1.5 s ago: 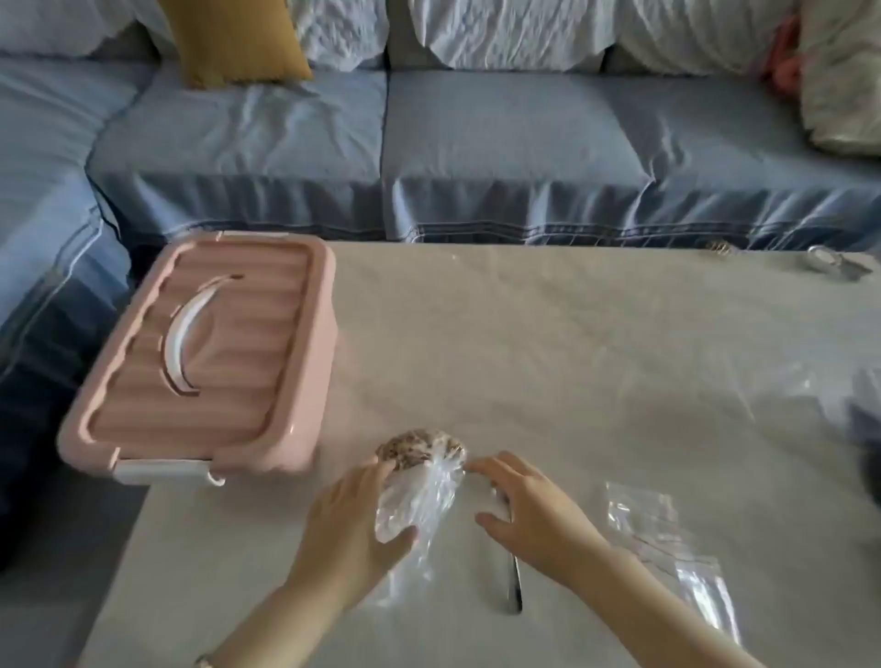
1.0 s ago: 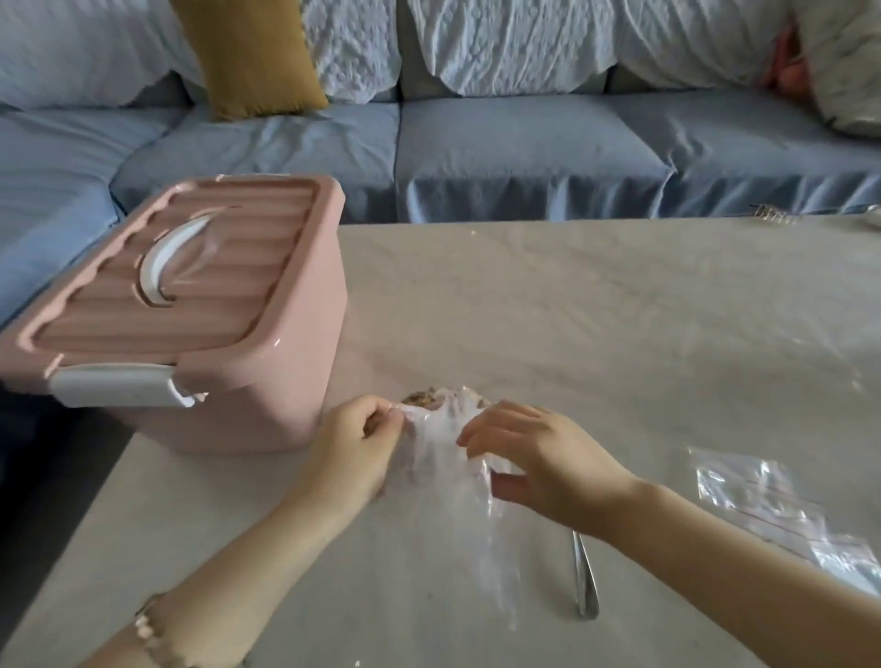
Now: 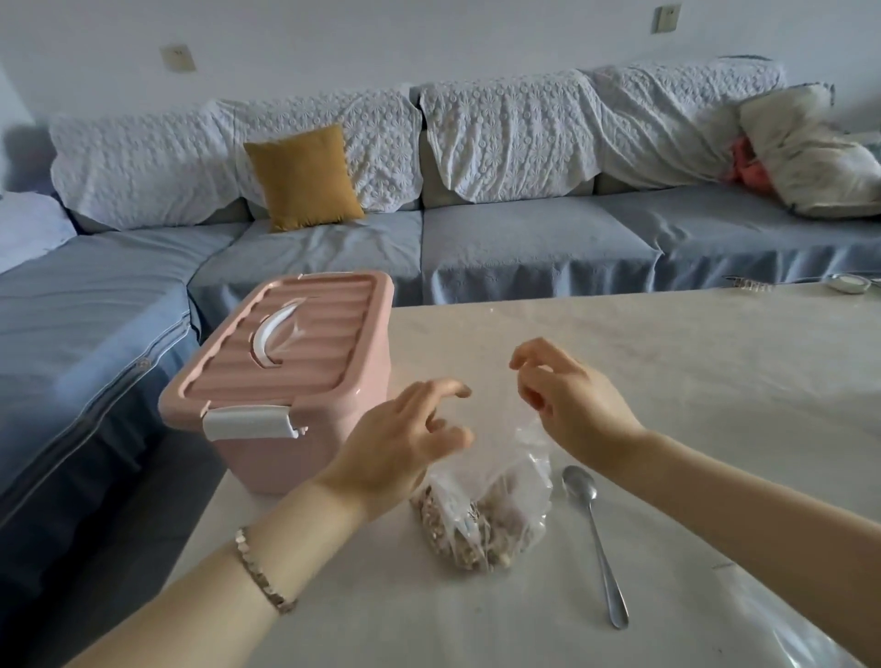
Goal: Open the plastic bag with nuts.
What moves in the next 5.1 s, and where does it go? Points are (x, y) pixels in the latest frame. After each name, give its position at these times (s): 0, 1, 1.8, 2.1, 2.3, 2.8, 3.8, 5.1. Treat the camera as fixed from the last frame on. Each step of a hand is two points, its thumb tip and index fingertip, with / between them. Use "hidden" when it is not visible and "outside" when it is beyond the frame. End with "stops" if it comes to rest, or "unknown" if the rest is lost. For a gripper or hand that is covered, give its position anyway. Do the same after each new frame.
large clear plastic bag of nuts: (482, 503) (488, 511) (499, 512) (488, 513) (491, 512) (517, 497) stops
small clear zip bag with red line: hidden hidden hidden hidden hidden (728, 532) (532, 509) (529, 411)
left hand: (430, 427)/(458, 430) (455, 489)/(462, 416) (448, 503)/(432, 508) (461, 536)/(441, 477) (470, 556)/(449, 470) (492, 496)/(496, 502) (522, 501)/(530, 522) (524, 392)/(540, 398)
right hand: (547, 397)/(540, 403) (527, 461)/(497, 466) (555, 554)/(513, 479) (535, 565)/(495, 464) (527, 547)/(502, 453) (698, 537)/(693, 511) (528, 487)/(529, 477) (512, 404)/(529, 400)

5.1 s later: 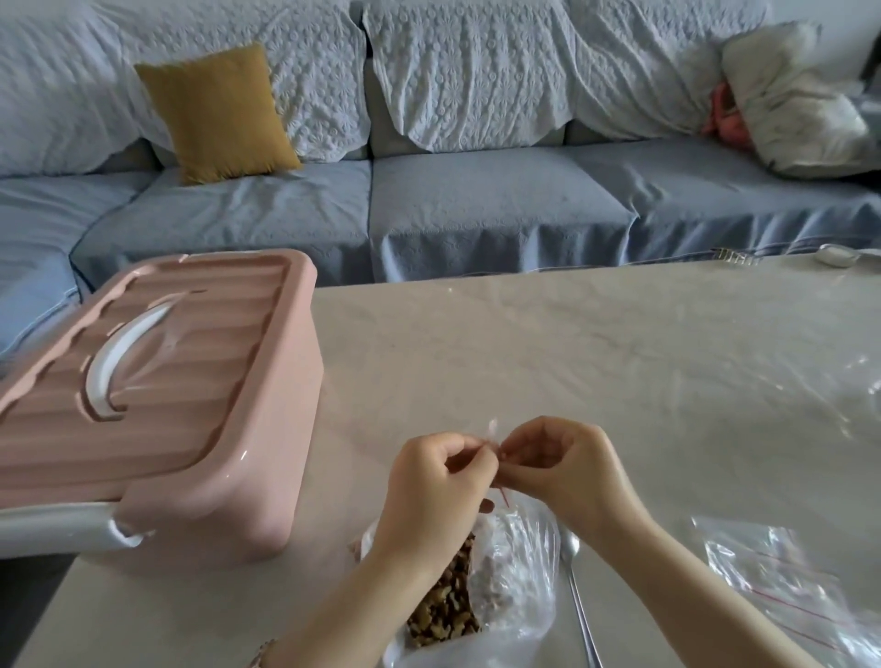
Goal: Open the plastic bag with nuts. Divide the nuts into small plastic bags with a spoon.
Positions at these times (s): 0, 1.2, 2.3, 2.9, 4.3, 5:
metal spoon: (578, 602) (578, 602) (578, 602) (578, 602) (542, 606) (512, 602)
small clear zip bag with red line: (498, 475) (511, 538) (501, 650) outside (379, 599) (376, 623)
left hand: (491, 443)/(514, 455) (513, 533)/(491, 503) (502, 596)/(497, 485) (506, 620)/(500, 505) (412, 589)/(388, 568) (427, 637)/(411, 592)
right hand: (475, 467)/(498, 457) (535, 527)/(542, 544) (483, 627)/(433, 629) (498, 646)/(453, 659) (589, 611)/(582, 633) (547, 585)/(528, 633)

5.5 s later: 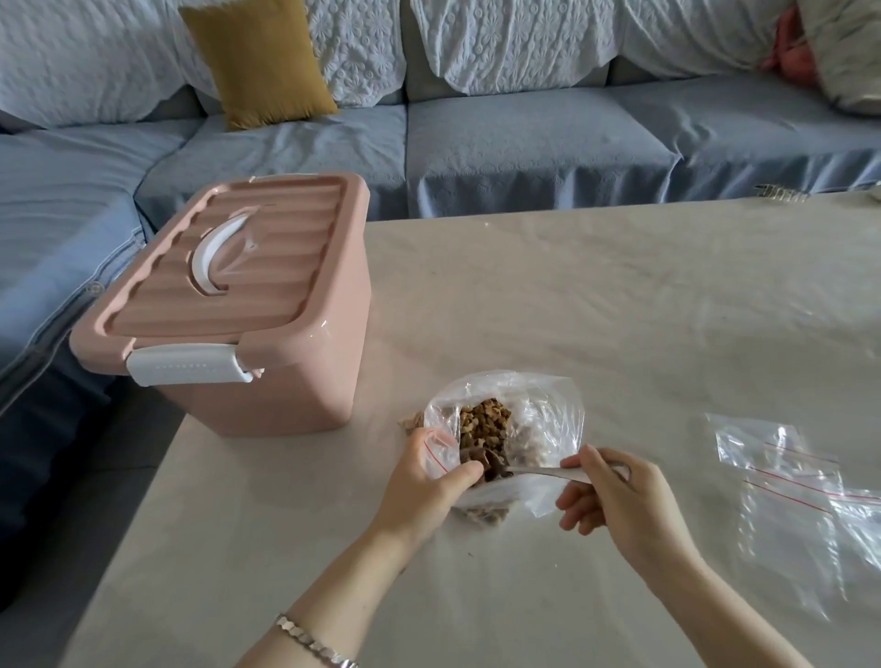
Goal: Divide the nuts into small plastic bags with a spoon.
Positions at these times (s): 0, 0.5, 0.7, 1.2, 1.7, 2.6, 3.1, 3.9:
metal spoon: (544, 471) (583, 445) (603, 412) (563, 403) (512, 380) (543, 455) (583, 426) (585, 411)
small clear zip bag with red line: (439, 456) (428, 447) (444, 447) (464, 452) (442, 441) (446, 467) (438, 461) (437, 468)
left hand: (482, 466)/(463, 443) (469, 450)/(443, 430) (491, 458)/(458, 438) (518, 468)/(474, 441) (470, 433)/(440, 419) (477, 457)/(446, 444) (471, 454)/(442, 440) (467, 461)/(437, 447)
right hand: (581, 449)/(559, 471) (639, 425)/(610, 443) (671, 376)/(635, 405) (598, 333)/(579, 380) (544, 326)/(532, 374) (596, 424)/(566, 450) (654, 389)/(619, 418) (629, 349)/(610, 394)

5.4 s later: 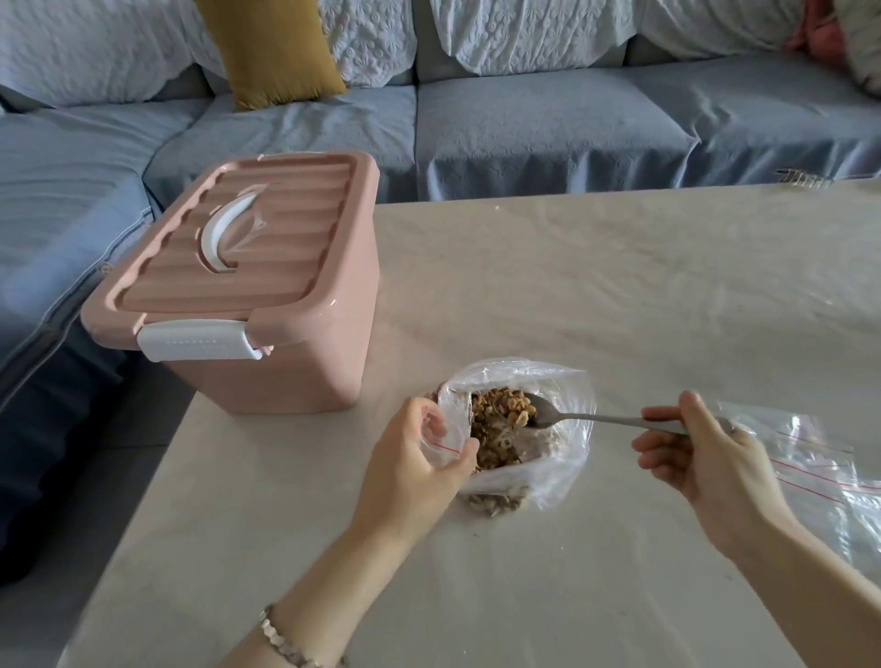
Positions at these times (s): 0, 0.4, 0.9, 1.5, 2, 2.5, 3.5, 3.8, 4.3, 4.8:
metal spoon: (606, 420) (581, 397) hidden (544, 424) (573, 445) (581, 389) (582, 405) (551, 427) (585, 430) (513, 440)
small clear zip bag with red line: (442, 449) (464, 439) (468, 442) (449, 461) (440, 461) (463, 450) (445, 458) (445, 468) (442, 464) (447, 457)
left hand: (475, 440)/(448, 428) (496, 428)/(464, 424) (497, 430)/(465, 415) (477, 454)/(449, 447) (470, 451)/(441, 442) (493, 447)/(457, 434) (479, 455)/(445, 443) (480, 459)/(448, 449) (475, 457)/(445, 446) (481, 452)/(448, 438)
right hand: (679, 392)/(642, 416) (652, 336)/(617, 377) (606, 412)/(570, 429) (588, 380)/(574, 413) (644, 411)/(611, 439) (639, 312)/(613, 357) (630, 332)/(613, 382) (587, 380)/(573, 415) (663, 384)/(628, 418) (624, 380)/(570, 420)

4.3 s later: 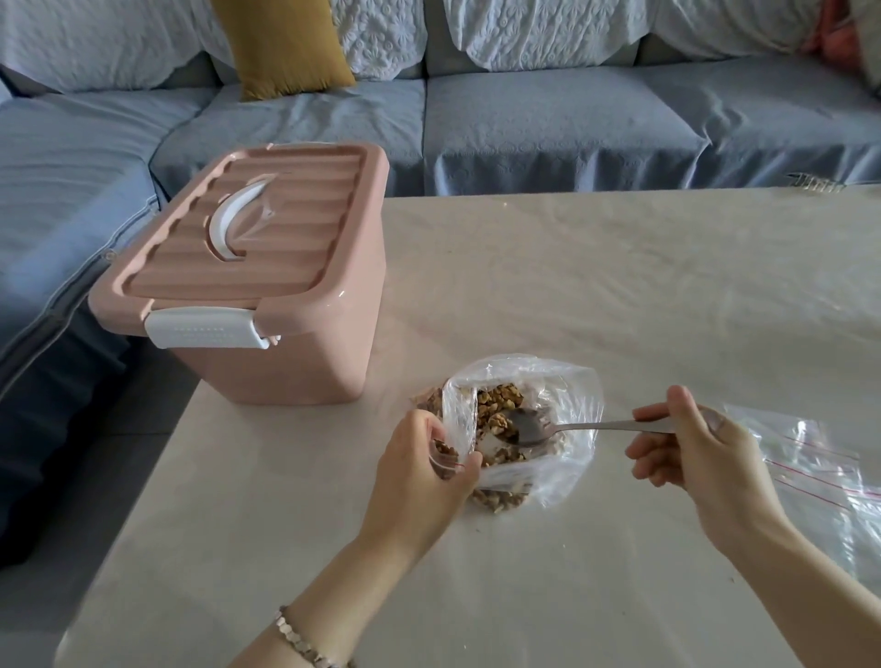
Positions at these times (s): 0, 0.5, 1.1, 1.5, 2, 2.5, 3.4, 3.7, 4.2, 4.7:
metal spoon: (606, 426) (549, 429) (602, 421) (588, 469) (584, 469) (680, 493) stops
small clear zip bag with red line: (446, 459) (452, 452) (415, 446) (349, 430) (317, 460) (348, 456) stops
small clear zip bag with red line: hidden hidden hidden hidden hidden (803, 517) (803, 411) (728, 380) (520, 442) (502, 450)
left hand: (480, 453)/(450, 441) (487, 448)/(454, 433) (457, 435)/(417, 435) (371, 419)/(344, 416) (411, 450)/(398, 427) (539, 459)/(545, 446) (548, 462)/(557, 452) (624, 460)/(615, 377) (522, 436)/(514, 462) (508, 446)/(521, 441)
right hand: (672, 385)/(635, 418) (641, 377)/(583, 417) (676, 372)/(636, 405) (618, 442)/(594, 457) (605, 466)/(602, 469) (781, 493)/(777, 462) (761, 398)/(799, 364) (769, 374)/(708, 323) (532, 437)/(529, 442) (510, 451)/(510, 438)

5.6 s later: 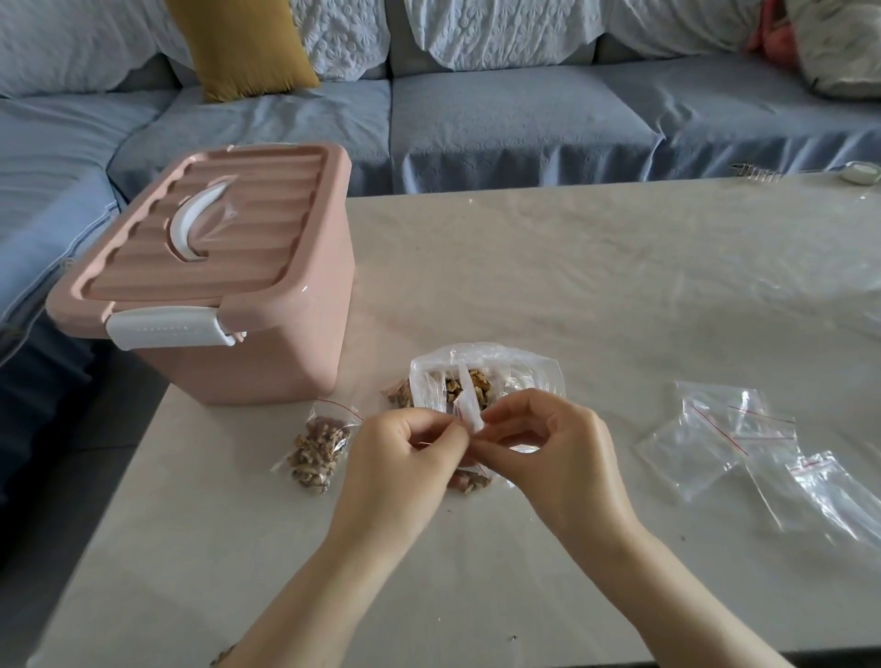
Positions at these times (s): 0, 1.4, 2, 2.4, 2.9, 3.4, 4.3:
metal spoon: (600, 443) (600, 443) (600, 443) (600, 443) (521, 441) (549, 402) (546, 438)
small clear zip bag with red line: (467, 410) (483, 421) (482, 451) (479, 462) (400, 455) (411, 446) (412, 457)
left hand: (475, 421)/(494, 430) (524, 484)/(488, 358) (497, 453)/(478, 414) (481, 448)/(469, 430) (439, 448)/(411, 441) (463, 443)/(435, 440) (463, 455)/(435, 441)
right hand: (453, 440)/(478, 422) (497, 420)/(512, 428) (499, 429)/(462, 449) (474, 463)/(447, 471) (554, 466)/(565, 440) (589, 384)/(566, 389) (600, 434)/(575, 440)

